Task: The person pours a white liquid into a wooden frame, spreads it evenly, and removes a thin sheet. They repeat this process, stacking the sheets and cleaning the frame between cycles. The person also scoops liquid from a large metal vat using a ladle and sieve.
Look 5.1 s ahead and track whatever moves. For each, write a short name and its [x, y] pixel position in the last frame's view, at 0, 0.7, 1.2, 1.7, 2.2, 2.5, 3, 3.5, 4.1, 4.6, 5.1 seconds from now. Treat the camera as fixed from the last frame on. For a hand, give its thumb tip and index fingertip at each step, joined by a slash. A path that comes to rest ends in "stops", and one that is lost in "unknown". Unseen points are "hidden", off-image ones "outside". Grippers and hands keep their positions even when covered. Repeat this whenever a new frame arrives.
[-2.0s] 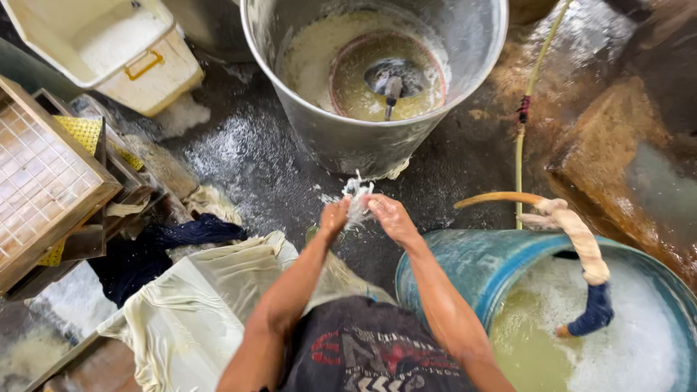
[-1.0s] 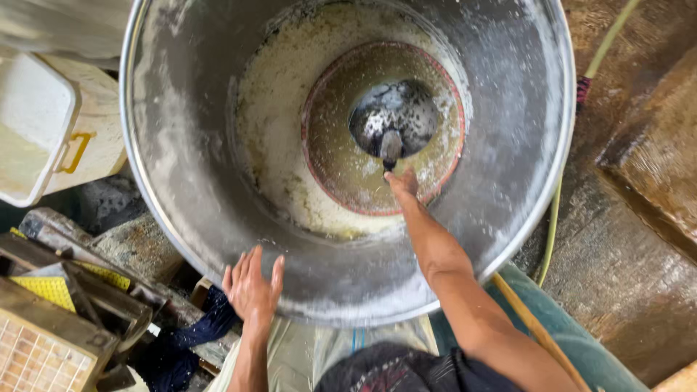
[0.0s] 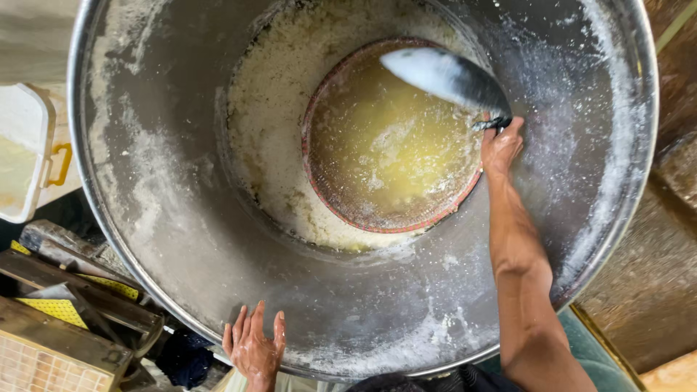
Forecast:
large metal ladle: [446, 78] [386, 150] [431, 204] outside outside outside [451, 110] [443, 85] [378, 161] [488, 223] outside
left hand: [279, 313]/[260, 304] [280, 303]/[260, 294] [337, 308]/[314, 279] outside outside [455, 391]/[479, 379] [323, 309]/[314, 289] [318, 320]/[303, 300] [320, 304]/[300, 283] [368, 228]/[383, 201] outside
right hand: [488, 115]/[509, 107] [378, 204]/[380, 210] [421, 286]/[421, 304] outside outside outside [455, 196]/[466, 189] [450, 129]/[468, 117] [367, 220]/[369, 230] [452, 310]/[447, 322] outside

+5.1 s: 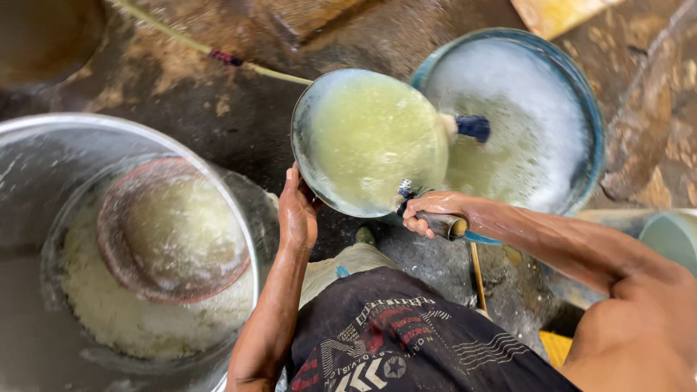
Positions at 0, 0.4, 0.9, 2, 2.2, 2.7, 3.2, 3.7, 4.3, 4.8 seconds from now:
large metal ladle: [370, 144] [489, 66] [211, 87] [178, 237] [169, 254] [166, 210] [355, 145] [474, 74] [118, 199] [123, 208]
left hand: [287, 171]/[306, 155] [360, 156]/[364, 130] [198, 317]/[185, 315] [268, 350]/[253, 360] [254, 344]/[239, 354] [146, 295]/[154, 284] [278, 188]/[292, 166] [305, 195]/[311, 168] [204, 355]/[187, 360] [251, 355]/[239, 367]
right hand: [406, 210]/[413, 221] [454, 168]/[437, 174] [264, 200]/[267, 203] [211, 240]/[213, 238] [207, 269]/[211, 268] [241, 238]/[252, 244] [406, 213]/[406, 226] [428, 160]/[413, 165] [190, 206]/[192, 207] [146, 183]/[143, 167]

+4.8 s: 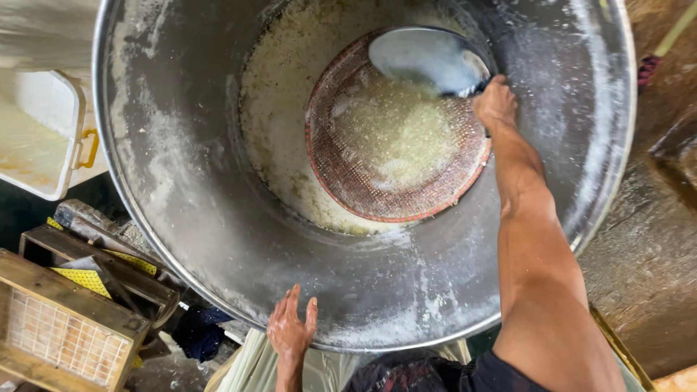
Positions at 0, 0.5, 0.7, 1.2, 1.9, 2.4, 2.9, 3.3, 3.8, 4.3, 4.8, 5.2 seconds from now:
large metal ladle: [429, 61] [393, 161] [376, 176] [617, 243] [418, 59] [401, 113] [384, 179] [696, 214] outside [337, 62] [328, 80] [308, 109]
round red mesh sieve: [397, 125] [397, 125] [397, 125] [397, 125] [397, 125] [397, 128] [388, 136] [403, 128] [387, 113] [330, 104] [351, 94] [304, 149]
left hand: [312, 299]/[295, 285] [312, 297]/[296, 283] [313, 287]/[298, 273] [318, 267]/[304, 247] [334, 195]/[311, 195] [341, 187]/[340, 186] [339, 188]/[340, 182] [374, 161]/[367, 155] [345, 125]/[340, 120] [328, 171]/[319, 153] [332, 170]/[326, 152] [313, 174]/[310, 148]
right hand: [475, 91]/[498, 75] [397, 207]/[402, 215] [374, 233]/[379, 243] [524, 315]/[510, 312] [466, 100]/[488, 87] [442, 139]/[454, 132] [391, 236]/[390, 243] [551, 266]/[532, 254] [554, 265]/[539, 254] [382, 105]/[401, 78] [350, 115]/[371, 88] [337, 195]/[336, 177]

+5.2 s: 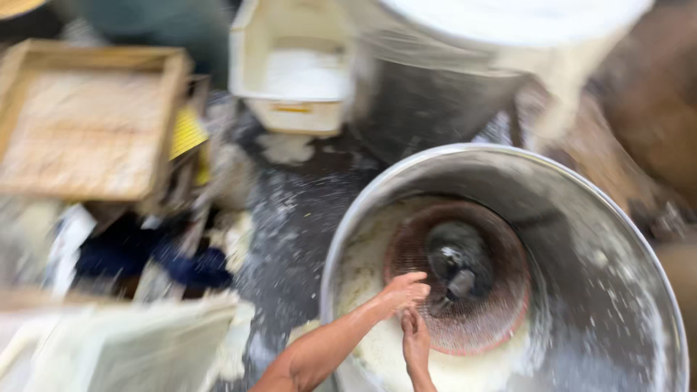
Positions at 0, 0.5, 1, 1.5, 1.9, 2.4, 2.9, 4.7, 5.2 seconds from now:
thin white cloth: [142, 346] [142, 346] [142, 346] [142, 346] [142, 346] [142, 346] [142, 346] [168, 99] [116, 157]
left hand: [424, 290]/[424, 274] outside/[202, 391] outside outside outside outside outside [5, 40]/[4, 5] outside
right hand: [406, 315]/[411, 305] [272, 357]/[267, 332] outside outside outside outside outside unknown

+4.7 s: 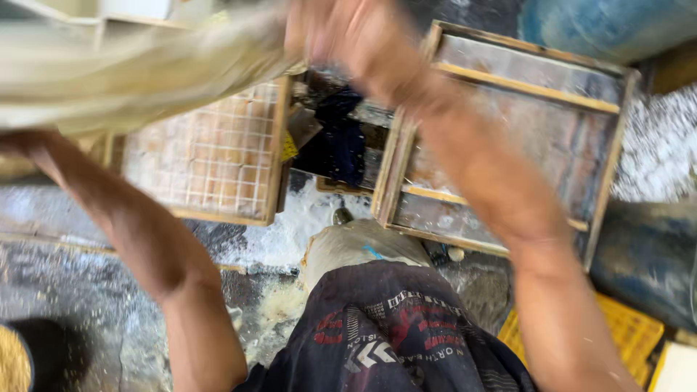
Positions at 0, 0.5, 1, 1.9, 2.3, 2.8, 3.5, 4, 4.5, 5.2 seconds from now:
thin white cloth: [147, 71] [217, 120] stops
small steel wool scrubber: hidden hidden [559, 211] [614, 155] [565, 119] [600, 124] [451, 147] [441, 118] [427, 135] [500, 105]
left hand: [43, 69]/outside [458, 218]/[470, 197] [495, 235]/[521, 210] [499, 211]/[498, 179] [425, 189]/[416, 160] [423, 198]/[414, 171] [421, 191]/[412, 166] [426, 177]/[397, 150] [420, 173]/[389, 148] [429, 182]/[413, 154]

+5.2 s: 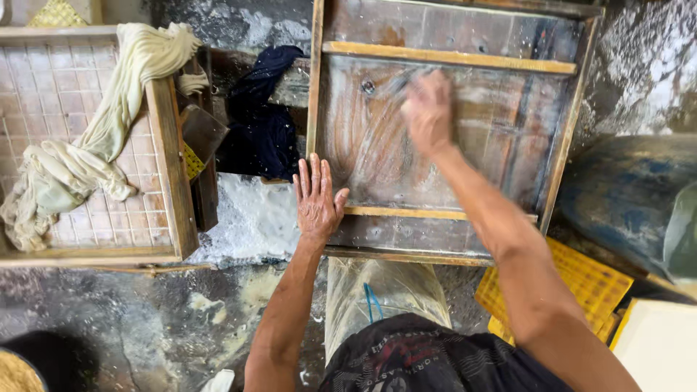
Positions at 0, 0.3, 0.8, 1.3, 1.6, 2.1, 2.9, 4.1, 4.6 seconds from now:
small steel wool scrubber: [414, 81] [466, 107] [486, 203] [532, 183] [465, 169] [546, 104] [554, 160] [461, 104] [477, 89]
left hand: [349, 183]/[325, 153] [345, 182]/[325, 154] [344, 182]/[323, 152] [347, 179]/[326, 149] [340, 183]/[324, 151] [334, 187]/[318, 154] stops
right hand: [390, 120]/[387, 103] [430, 134]/[432, 120] [454, 200]/[463, 200] [490, 178]/[491, 177] [462, 160]/[469, 158] [506, 116]/[508, 111] [546, 148]/[544, 155] [456, 108]/[461, 90] [457, 68]/[459, 60]

